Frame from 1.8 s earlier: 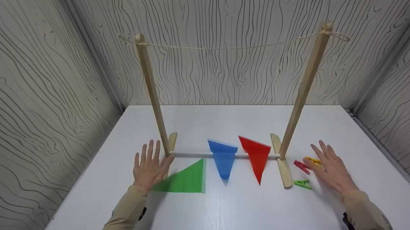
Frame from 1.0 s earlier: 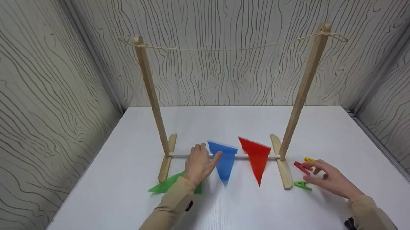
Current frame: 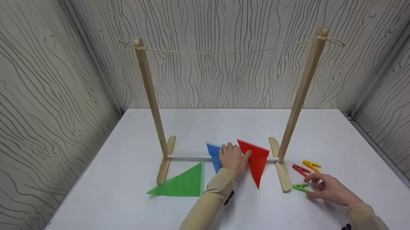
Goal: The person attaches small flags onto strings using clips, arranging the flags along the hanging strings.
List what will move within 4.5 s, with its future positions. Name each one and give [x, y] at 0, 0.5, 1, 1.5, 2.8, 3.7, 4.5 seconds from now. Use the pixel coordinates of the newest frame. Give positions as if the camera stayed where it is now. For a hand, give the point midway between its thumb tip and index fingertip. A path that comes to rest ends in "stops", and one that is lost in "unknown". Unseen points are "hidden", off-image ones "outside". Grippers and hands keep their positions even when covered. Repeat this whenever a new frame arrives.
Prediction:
red triangular flag: [256, 159] [256, 159] [255, 159] [250, 154] [248, 140] [246, 136] [246, 132]
green clothespin: [301, 188] [301, 188] [301, 188] [300, 186] [297, 163] [298, 150] [301, 140]
left hand: [248, 157] [249, 158] [250, 160] [249, 154] [244, 141] [244, 130] [241, 122]
right hand: [309, 193] [309, 194] [309, 194] [307, 192] [307, 166] [310, 154] [314, 144]

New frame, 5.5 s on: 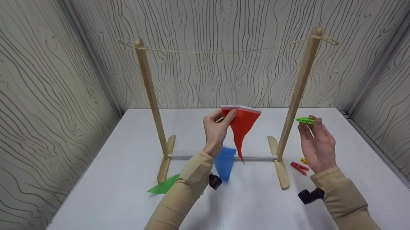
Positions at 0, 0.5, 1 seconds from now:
red triangular flag: [242, 123] [249, 120] [256, 110]
green clothespin: [305, 120] [307, 107] [314, 87]
left hand: [239, 116] [244, 112] [249, 102]
right hand: [317, 124] [319, 111] [327, 92]

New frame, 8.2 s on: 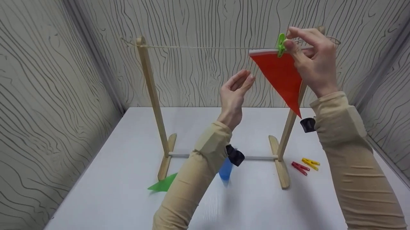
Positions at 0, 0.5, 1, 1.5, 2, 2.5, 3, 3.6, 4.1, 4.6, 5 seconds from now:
blue triangular flag: [225, 170] [225, 170] [225, 170] [225, 170] [225, 170] [225, 170] [225, 170] [225, 170] [225, 170] [223, 158] [220, 157]
left hand: [255, 81] [241, 100] [229, 122] [217, 137] [216, 144] [216, 147] [216, 149] [216, 150] [218, 150] [216, 149] [214, 147]
right hand: [290, 42] [294, 52] [295, 75] [295, 104] [300, 124] [309, 141] [314, 154] [311, 168] [309, 172] stops

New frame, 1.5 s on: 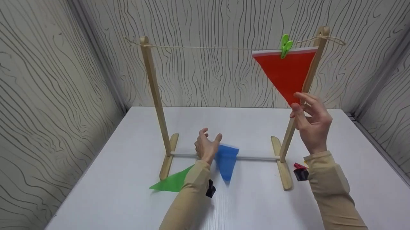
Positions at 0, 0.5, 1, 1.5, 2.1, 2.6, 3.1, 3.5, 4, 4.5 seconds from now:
left hand: [219, 138] [218, 145] [218, 147] [217, 150] [218, 151] [219, 150] [218, 149] [216, 147] stops
right hand: [298, 106] [302, 125] [311, 142] [316, 156] [313, 169] [311, 173] stops

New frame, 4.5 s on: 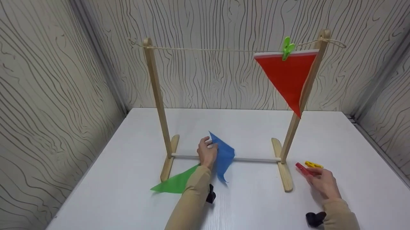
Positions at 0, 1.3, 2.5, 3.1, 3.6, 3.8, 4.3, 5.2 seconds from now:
blue triangular flag: [224, 155] [226, 147] [224, 142] [228, 136] [231, 131] [231, 127] [230, 121] [227, 112]
red clothespin: [304, 170] [301, 158] [301, 145] [298, 139] [296, 131] [296, 128] [296, 115] [285, 89]
left hand: [218, 146] [221, 141] [219, 134] [219, 129] [220, 124] [221, 122] [219, 115] [214, 102]
right hand: [312, 178] [307, 168] [307, 155] [306, 147] [304, 140] [306, 136] [306, 123] [300, 95]

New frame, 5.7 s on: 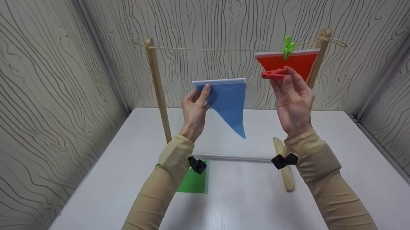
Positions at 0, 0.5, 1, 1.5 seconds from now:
blue triangular flag: [228, 101] [227, 96] [228, 92] [230, 88]
red clothespin: [274, 75] [265, 61] [257, 52] [255, 42]
left hand: [215, 92] [214, 84] [214, 80] [214, 77]
right hand: [290, 78] [280, 63] [270, 53] [265, 42]

